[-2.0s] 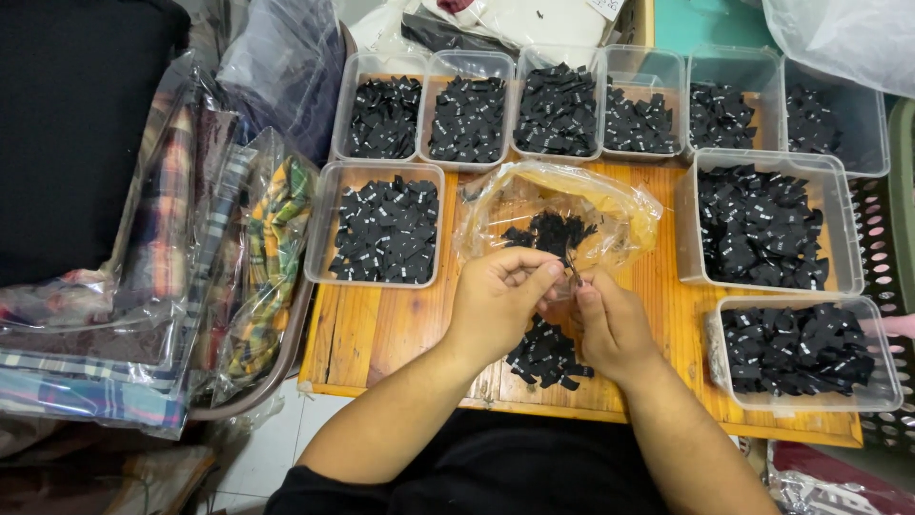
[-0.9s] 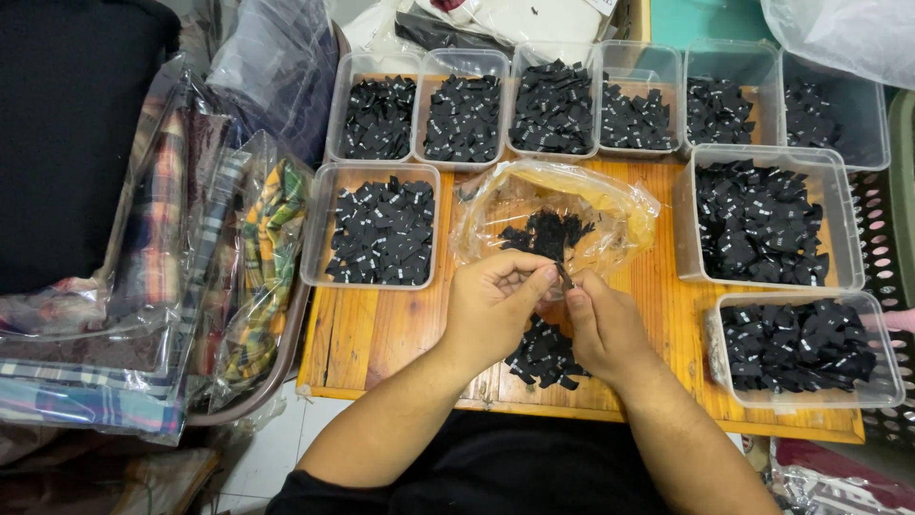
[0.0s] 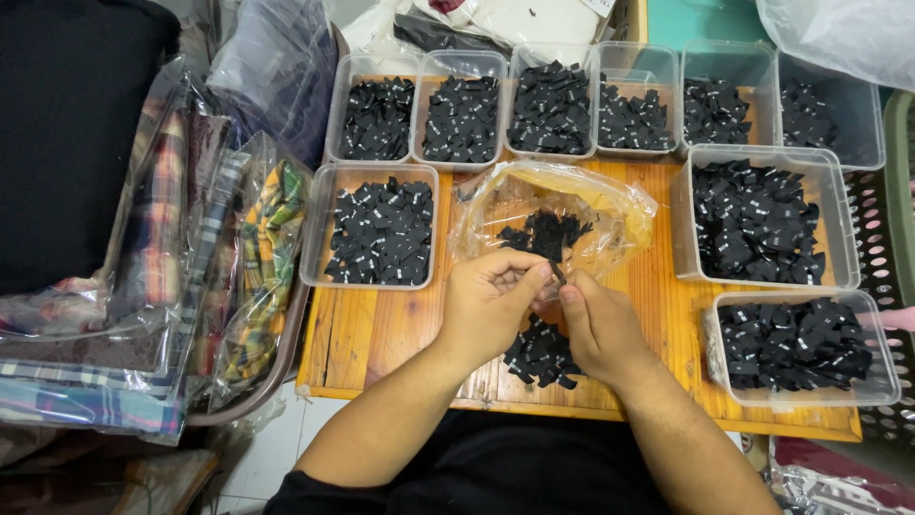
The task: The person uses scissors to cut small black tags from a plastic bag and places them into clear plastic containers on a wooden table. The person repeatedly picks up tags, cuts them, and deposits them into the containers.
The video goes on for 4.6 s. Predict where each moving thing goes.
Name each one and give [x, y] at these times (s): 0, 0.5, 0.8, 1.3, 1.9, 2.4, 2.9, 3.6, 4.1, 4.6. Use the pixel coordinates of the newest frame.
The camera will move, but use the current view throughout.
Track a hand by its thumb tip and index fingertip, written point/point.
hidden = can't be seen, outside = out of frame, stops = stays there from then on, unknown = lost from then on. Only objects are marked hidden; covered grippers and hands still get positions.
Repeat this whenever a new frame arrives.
pink-handled thread snips: [562, 279] [558, 276] [558, 277] [555, 276] [553, 275] [573, 270] [587, 272] [599, 288] stops
small black tag: [553, 266] [549, 265] [549, 265] [547, 265] [545, 265] [542, 259] [541, 256] [477, 245] hidden hidden
left hand: [549, 264]/[555, 260] [544, 262]/[549, 258] [542, 261]/[547, 259] [542, 265]/[547, 263] [539, 266]/[544, 266] [534, 262]/[541, 258] [534, 261]/[542, 255] [468, 248]/[475, 237] [401, 254]/[392, 241] [510, 355]/[516, 339]
right hand: [569, 285]/[561, 308] [561, 277]/[557, 307] [561, 275]/[557, 310] [559, 274]/[557, 308] [560, 277]/[558, 315] [588, 271]/[576, 309] [599, 276]/[578, 301] [566, 301]/[562, 293] [569, 304]/[568, 289] [569, 303]/[567, 285]

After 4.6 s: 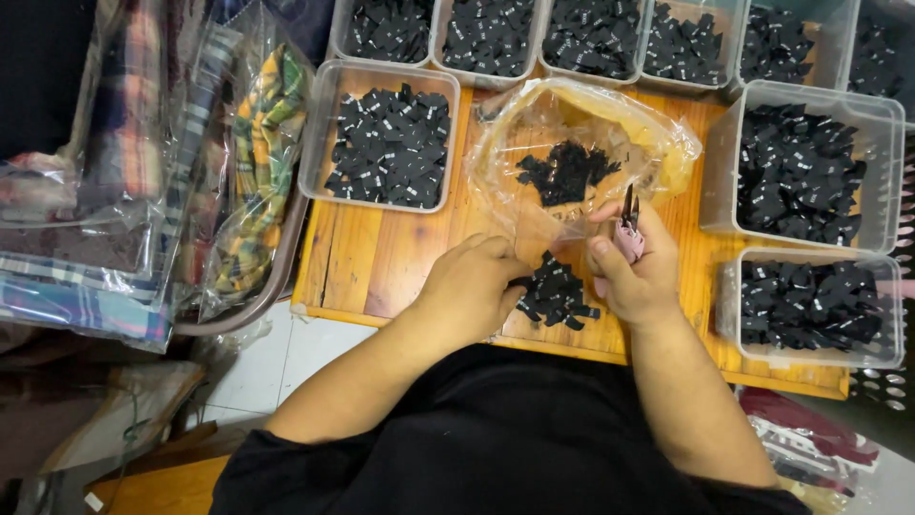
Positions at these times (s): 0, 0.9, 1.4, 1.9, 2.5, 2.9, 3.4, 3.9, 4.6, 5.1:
pink-handled thread snips: [629, 232] [614, 237] [631, 233] [643, 228] [599, 219] [599, 222] [597, 220] [591, 219] [592, 217] [594, 212]
small black tag: hidden [554, 258] [577, 238] [596, 221] [598, 199] [597, 200] [599, 199] [594, 201] [591, 201] [586, 195]
left hand: [521, 290]/[529, 274] [538, 271]/[549, 262] [570, 238]/[581, 221] [591, 226]/[601, 212] [591, 201]/[594, 194] [592, 197]/[599, 189] [599, 200]/[604, 193] [591, 200]/[595, 195] [586, 204]/[592, 200] [577, 195]/[585, 185]
right hand: [594, 240]/[594, 220] [574, 248]/[571, 233] [582, 239]/[585, 228] [601, 220]/[600, 213] [614, 232]/[587, 253] [609, 229]/[584, 248] [608, 226]/[584, 248] [603, 225]/[587, 252] [595, 217]/[577, 242] [609, 220]/[593, 257]

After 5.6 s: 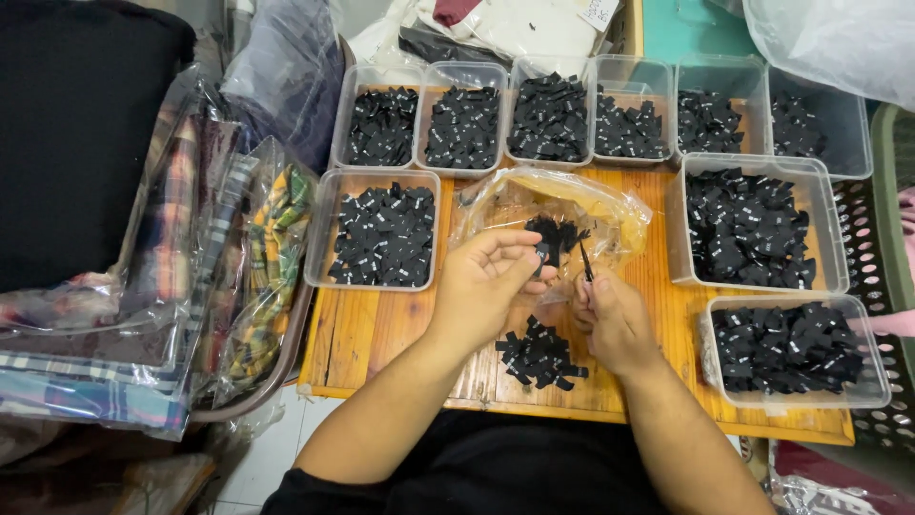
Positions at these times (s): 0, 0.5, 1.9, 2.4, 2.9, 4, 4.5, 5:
pink-handled thread snips: [588, 272] [590, 270] [560, 275] [559, 276] [558, 276] [556, 273] [575, 268] [586, 267]
left hand: [533, 257]/[541, 234] [537, 257]/[543, 243] [548, 263]/[542, 237] [548, 268]/[533, 235] [546, 267]/[532, 238] [543, 265]/[531, 239] [541, 264]/[528, 237] [517, 254]/[520, 232]
right hand: [604, 275]/[580, 304] [606, 271]/[576, 297] [568, 286]/[553, 307] [573, 282]/[558, 310] [571, 283]/[559, 310] [565, 279]/[560, 311] [585, 274]/[574, 315] [599, 277]/[579, 306]

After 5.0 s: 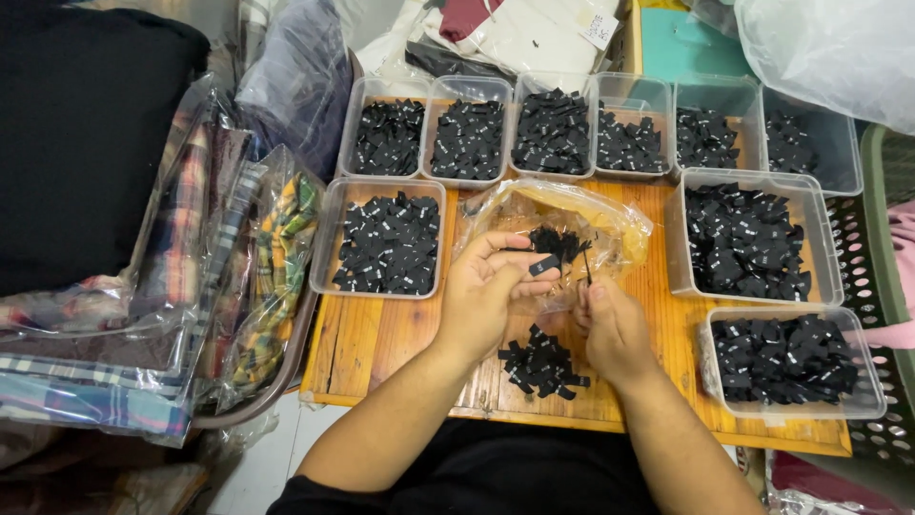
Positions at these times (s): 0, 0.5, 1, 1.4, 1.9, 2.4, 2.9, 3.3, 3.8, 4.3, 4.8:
pink-handled thread snips: [589, 278] [602, 275] [603, 279] [602, 304] [685, 308] [644, 348] [669, 357] [669, 347] [645, 320] [617, 317] [618, 316]
small black tag: [543, 265] [514, 270] [447, 261] [551, 289] [640, 288] [808, 115] hidden hidden hidden hidden hidden
left hand: [523, 264]/[526, 242] [499, 282]/[497, 257] [436, 275]/[430, 250] [539, 302]/[540, 264] [630, 296]/[635, 265] [798, 131]/[813, 113] [825, 128]/[832, 130] [845, 108]/[860, 99] [658, 231]/[676, 219] [509, 345]/[517, 336] [503, 360]/[507, 351]
right hand: [602, 288]/[583, 316] [614, 280]/[590, 305] [616, 286]/[590, 307] [555, 300]/[556, 286] [645, 289]/[647, 280] [619, 341]/[626, 315] [647, 347]/[648, 328] [652, 335]/[639, 329] [636, 323]/[613, 316] [598, 315]/[585, 314] [600, 311]/[586, 308]

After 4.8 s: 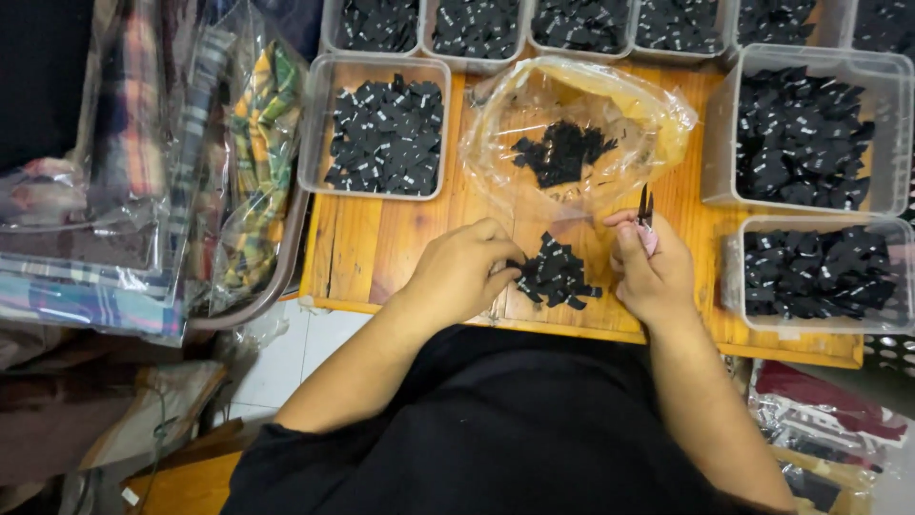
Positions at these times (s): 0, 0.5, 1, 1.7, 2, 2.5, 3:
pink-handled thread snips: [646, 229] [624, 226] [606, 207] [583, 208] [578, 204] stops
small black tag: [515, 265] [535, 227] [562, 180] stops
left hand: [514, 274]/[519, 264] [534, 239]/[541, 218] [555, 180]/[562, 167] [565, 188]/[572, 182] [565, 188]/[571, 185] [566, 188]/[572, 185] [564, 189]/[567, 195]
right hand: [627, 223]/[609, 219] [609, 227]/[594, 221] [601, 214]/[587, 220] [586, 215]/[566, 225] [585, 215]/[565, 223] stops

